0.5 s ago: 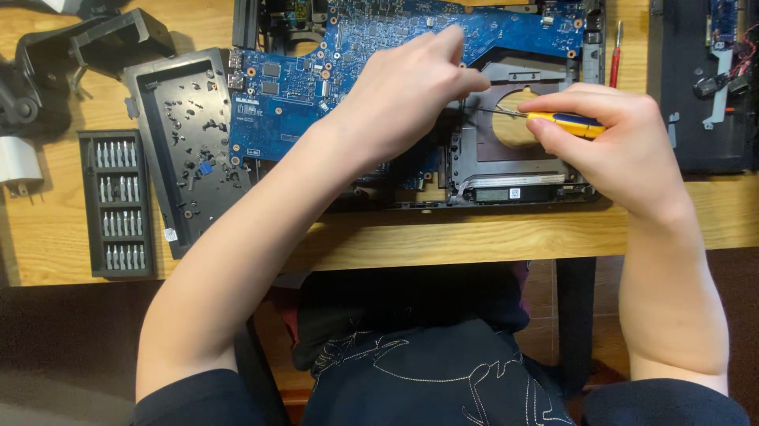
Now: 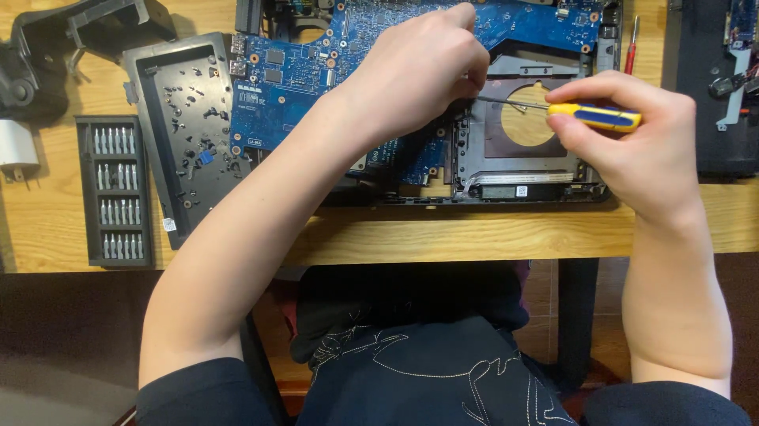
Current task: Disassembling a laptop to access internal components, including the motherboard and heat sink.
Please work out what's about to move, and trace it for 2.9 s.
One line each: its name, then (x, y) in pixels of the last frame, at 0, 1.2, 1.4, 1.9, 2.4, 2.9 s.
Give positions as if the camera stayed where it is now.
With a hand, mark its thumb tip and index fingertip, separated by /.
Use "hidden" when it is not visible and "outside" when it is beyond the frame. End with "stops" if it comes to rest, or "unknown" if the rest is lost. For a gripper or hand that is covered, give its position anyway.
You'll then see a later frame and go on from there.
yellow and blue screwdriver: (567, 110) (559, 117) (558, 117) (557, 119) (554, 120) (536, 132)
left hand: (473, 83)/(469, 81) (444, 161)/(464, 117) (444, 162)/(464, 119) (445, 161)/(462, 118) (445, 163)/(464, 119) (446, 166)/(466, 122)
right hand: (552, 120)/(555, 103) (542, 120)/(551, 108) (542, 120)/(551, 108) (541, 122)/(550, 112) (540, 123)/(546, 113) (516, 138)/(516, 116)

